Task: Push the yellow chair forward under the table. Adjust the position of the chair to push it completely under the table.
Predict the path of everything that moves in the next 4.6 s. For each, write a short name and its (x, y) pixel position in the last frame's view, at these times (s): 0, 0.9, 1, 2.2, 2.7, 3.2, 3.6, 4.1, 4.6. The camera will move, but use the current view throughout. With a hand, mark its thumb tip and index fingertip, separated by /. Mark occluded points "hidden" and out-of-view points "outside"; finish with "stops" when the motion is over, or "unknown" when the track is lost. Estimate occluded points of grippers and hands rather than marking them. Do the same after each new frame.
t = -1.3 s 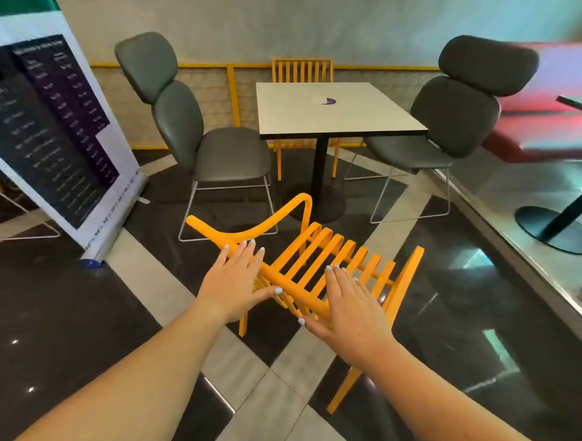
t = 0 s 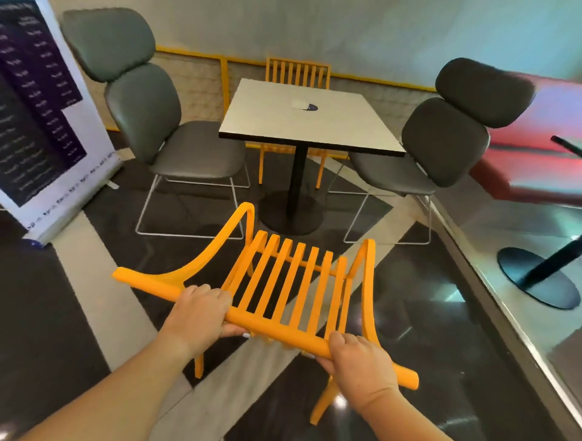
yellow slatted armchair: (284, 296) (344, 244) (346, 232) (345, 162) (345, 165) (332, 163) (330, 155) (323, 155) (320, 147)
left hand: (252, 328)/(226, 315) (312, 274)/(297, 272) (315, 258)/(302, 256) (337, 172)/(325, 177) (273, 175)/(269, 175) (252, 167)/(247, 173) (314, 170)/(299, 176) (307, 169)/(292, 173) (303, 160)/(290, 163)
right hand: (320, 377)/(340, 364) (389, 282)/(405, 280) (388, 269)/(402, 266) (380, 187)/(390, 186) (408, 183)/(411, 184) (402, 186)/(399, 189) (359, 180)/(368, 181) (351, 193)/(364, 185) (345, 178)/(357, 174)

